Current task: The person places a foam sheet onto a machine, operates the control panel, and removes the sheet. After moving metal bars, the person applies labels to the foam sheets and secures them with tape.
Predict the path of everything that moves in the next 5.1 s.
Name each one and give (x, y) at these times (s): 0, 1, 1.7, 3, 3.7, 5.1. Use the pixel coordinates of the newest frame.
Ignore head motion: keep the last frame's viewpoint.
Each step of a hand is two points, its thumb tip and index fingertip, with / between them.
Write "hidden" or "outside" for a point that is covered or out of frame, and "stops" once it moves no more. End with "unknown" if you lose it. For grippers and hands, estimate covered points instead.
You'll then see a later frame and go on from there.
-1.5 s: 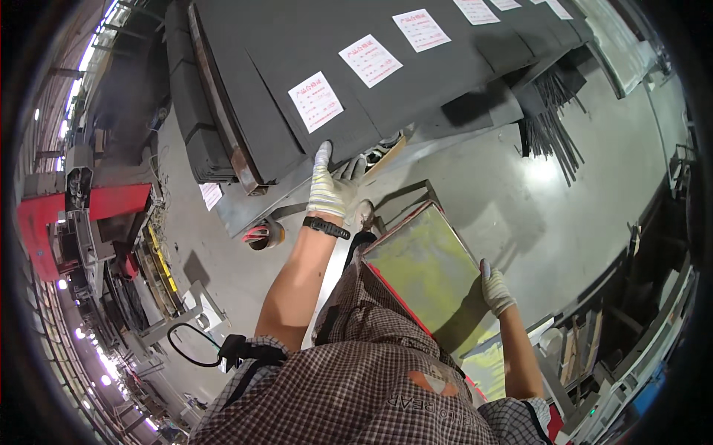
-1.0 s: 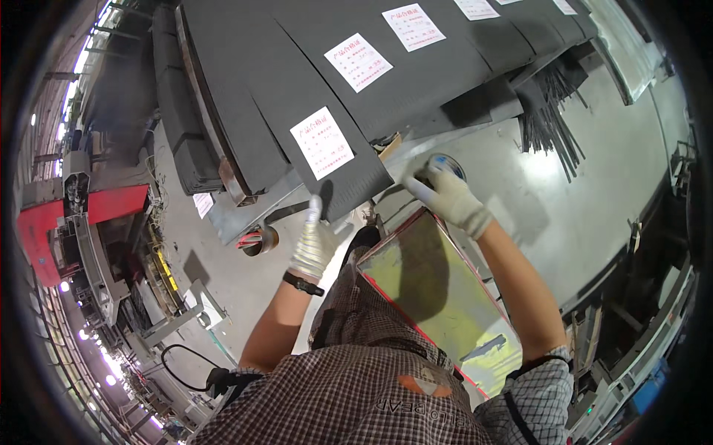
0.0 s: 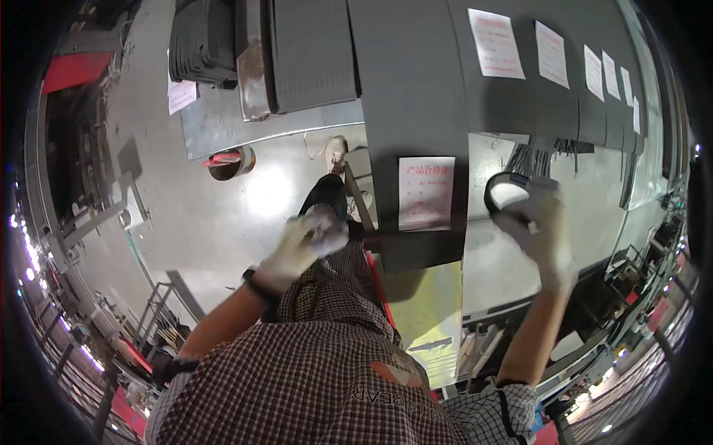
black tape roll: (509, 196) (393, 232) (476, 223) (348, 237) (483, 180) hidden
labeled stack of dark foam strips: (410, 106) (409, 102) (410, 149) (414, 144) (418, 153) (422, 157)
left hand: (352, 243)/(349, 243) (381, 207)/(394, 204) (396, 233)/(390, 214) (340, 241)/(347, 212) (409, 194)/(402, 168) (378, 203)/(383, 193)
right hand: (488, 233)/(492, 205) (383, 260)/(375, 231) (462, 226)/(473, 236) (383, 233)/(438, 180) (471, 182)/(471, 178) (387, 240)/(445, 185)

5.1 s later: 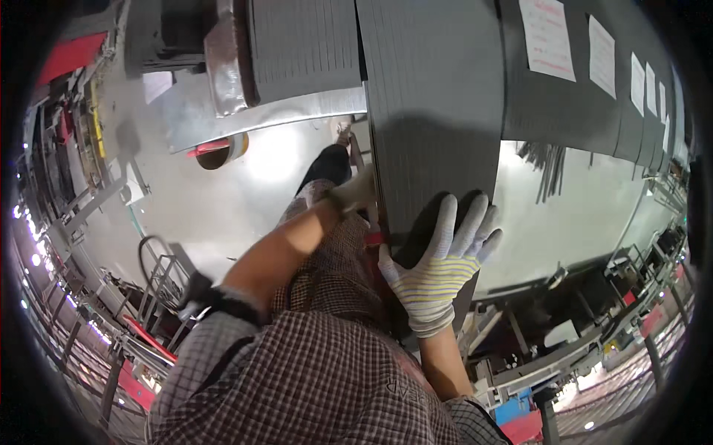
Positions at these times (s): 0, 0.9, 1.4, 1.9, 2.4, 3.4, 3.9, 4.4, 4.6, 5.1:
black tape roll: hidden (499, 192) (470, 236) (418, 302) (476, 195) (387, 269) (483, 199) (496, 238) (485, 247) (485, 278)
labeled stack of dark foam strips: (435, 156) (431, 162) (434, 274) (431, 253) (428, 264) (439, 243) (423, 278) (414, 262) stops
long rusty metal bar: (226, 53) (226, 53) (226, 53) (226, 53) (226, 53) (226, 53) (226, 53) outside outside outside
unlabeled stack of dark foam strips: (303, 47) (303, 47) (303, 47) (303, 47) (303, 47) (303, 47) (303, 47) (303, 47) outside outside
left hand: (382, 191)/(388, 178) (424, 240)/(410, 182) (426, 199)/(411, 168) (371, 329)/(352, 321) (383, 239)/(387, 203) (456, 202)/(465, 176) (479, 207)/(488, 152) outside outside (387, 183)/(372, 147)
right hand: (389, 247)/(460, 193) (478, 187)/(473, 188) (466, 178)/(469, 169) (445, 328)/(448, 302) (428, 266)/(507, 226) (367, 309)/(374, 276) (477, 198)/(474, 197) (483, 242)/(496, 224) (473, 251)/(484, 235) (454, 297)/(471, 272)

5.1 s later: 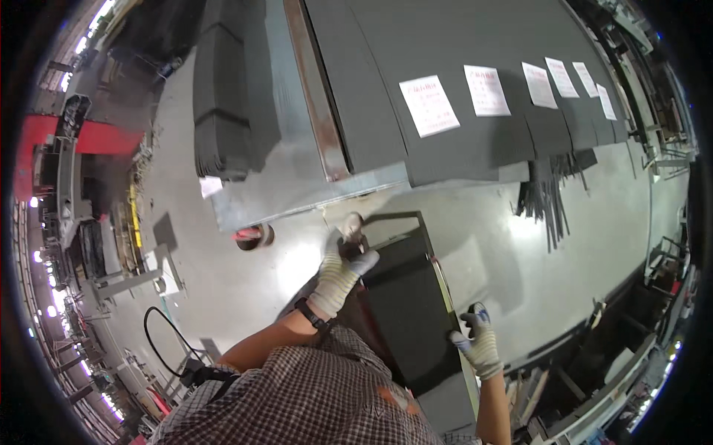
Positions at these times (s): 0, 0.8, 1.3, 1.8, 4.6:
black tape roll: (478, 316) (408, 365) (460, 303) (475, 334) (439, 262)
labeled stack of dark foam strips: (414, 328) (322, 190) (248, 123) (279, 112) (279, 112)
labeled stack of dark foam strips: (403, 61) (403, 61) (403, 61) (388, 56) (436, 142)
left hand: (357, 236)/(350, 220) (341, 313)/(358, 296) (261, 199)/(298, 195) (411, 158)/(406, 163) (427, 274)/(428, 248)
right hand: (451, 337)/(465, 315) (356, 377)/(391, 346) (417, 310)/(442, 290) (474, 334)/(472, 340) (434, 259)/(456, 210)

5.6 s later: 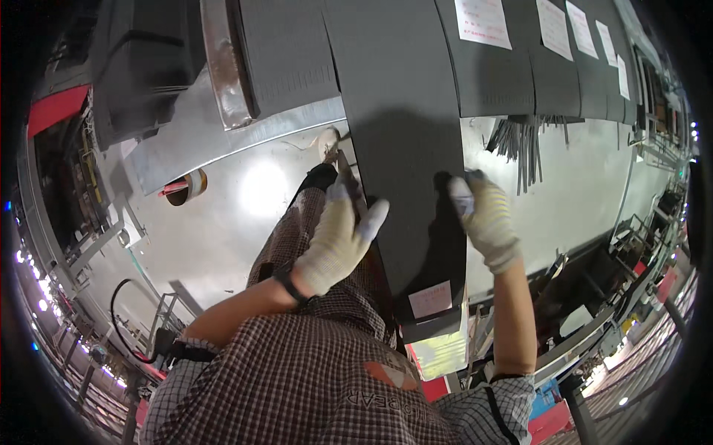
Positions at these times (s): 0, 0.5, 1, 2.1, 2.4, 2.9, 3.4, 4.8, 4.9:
black tape roll: (475, 181) (492, 177) hidden (471, 148) (469, 169) (533, 173) (448, 207) (387, 218) (372, 221)
labeled stack of dark foam strips: (401, 139) (395, 136) (398, 116) (394, 128) (401, 149) (416, 152) (416, 152) (394, 123) (397, 137)
left hand: (374, 229)/(376, 195) (333, 232)/(328, 231) (389, 191)/(391, 167) (384, 175)/(375, 151) (401, 197)/(382, 167) (325, 227)/(328, 227) (426, 258)/(411, 222) (381, 228)/(369, 206) (373, 214)/(378, 197)
right hand: (449, 185)/(463, 187) (473, 219)/(471, 201) (382, 222)/(433, 160) (449, 169)/(453, 162) (442, 180)/(459, 175) (508, 207)/(515, 179) (429, 266)/(423, 194) (366, 255)/(400, 189) (363, 265)/(370, 221)

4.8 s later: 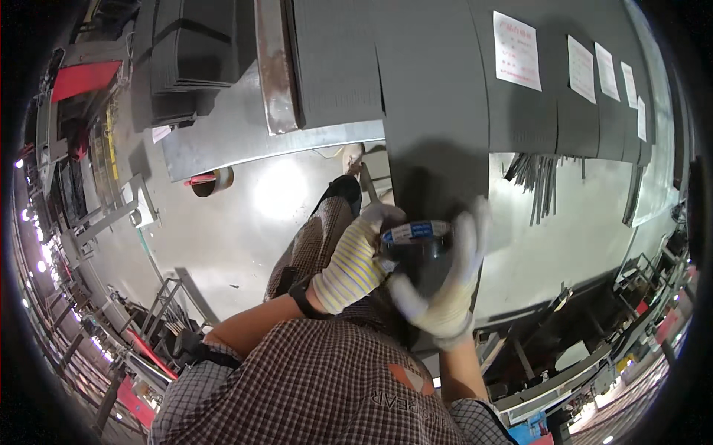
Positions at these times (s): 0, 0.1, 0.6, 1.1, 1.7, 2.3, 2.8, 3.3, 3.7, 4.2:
black tape roll: (414, 238) (403, 240) (500, 203) (509, 222) (522, 253) (490, 218) (399, 267) (512, 256) (497, 214) (514, 244)
labeled stack of dark foam strips: (435, 150) (432, 162) (440, 171) (442, 262) (441, 269) (441, 245) (439, 250) (431, 291) (433, 297) (426, 270)
long rusty metal bar: (275, 65) (275, 65) (275, 65) (275, 65) (275, 65) (275, 65) (275, 65) (275, 65) (275, 65) outside
unlabeled stack of dark foam strips: (336, 61) (336, 61) (336, 61) (336, 61) (336, 61) (336, 61) (336, 61) (336, 61) (336, 61) outside
left hand: (407, 247)/(399, 224) (401, 233)/(407, 216) (405, 214)/(414, 199) (434, 208)/(417, 178) (370, 278)/(358, 275) (430, 212)/(433, 182) (377, 263)/(396, 240) (465, 218)/(476, 210) (473, 219)/(486, 209) (317, 42)/(275, 2)
right hand: (391, 270)/(433, 213) (388, 280)/(402, 240) (483, 199)/(482, 198) (466, 190)/(471, 185) (500, 277)/(496, 260) (401, 257)/(482, 226) (414, 259)/(482, 227) (493, 263)/(493, 242) (493, 213)/(495, 211) (507, 243)/(510, 231)

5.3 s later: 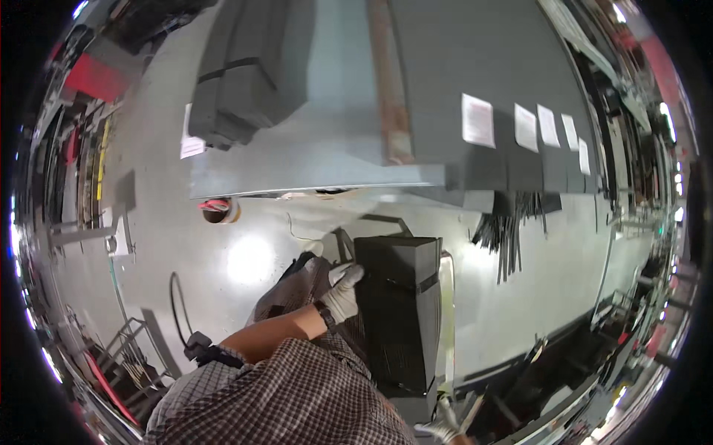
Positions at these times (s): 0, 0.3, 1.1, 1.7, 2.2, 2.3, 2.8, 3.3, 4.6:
black tape roll: (446, 407) (436, 317) (480, 322) (461, 343) (506, 221) (505, 217) (507, 274) (513, 247) (505, 221)
labeled stack of dark foam strips: (401, 317) (367, 171) (309, 43) stops
labeled stack of dark foam strips: (466, 78) (466, 78) (466, 78) (461, 74) (482, 115) (483, 124) (486, 167) (486, 167) (483, 182)
left hand: (366, 262)/(379, 255) (342, 315)/(362, 310) (411, 224)/(413, 213) (450, 178)/(439, 182) (479, 199)/(467, 197) (475, 204)/(464, 202) (480, 305)/(473, 294) (428, 245)/(427, 234) (479, 221)/(466, 211)
right hand: (416, 428)/(438, 396) (384, 350)/(426, 317) (464, 320)/(464, 324) (461, 338)/(458, 340) (490, 215)/(485, 216) (491, 219)/(488, 218) (505, 295)/(493, 281) (505, 248)/(511, 233) (499, 233)/(500, 229)

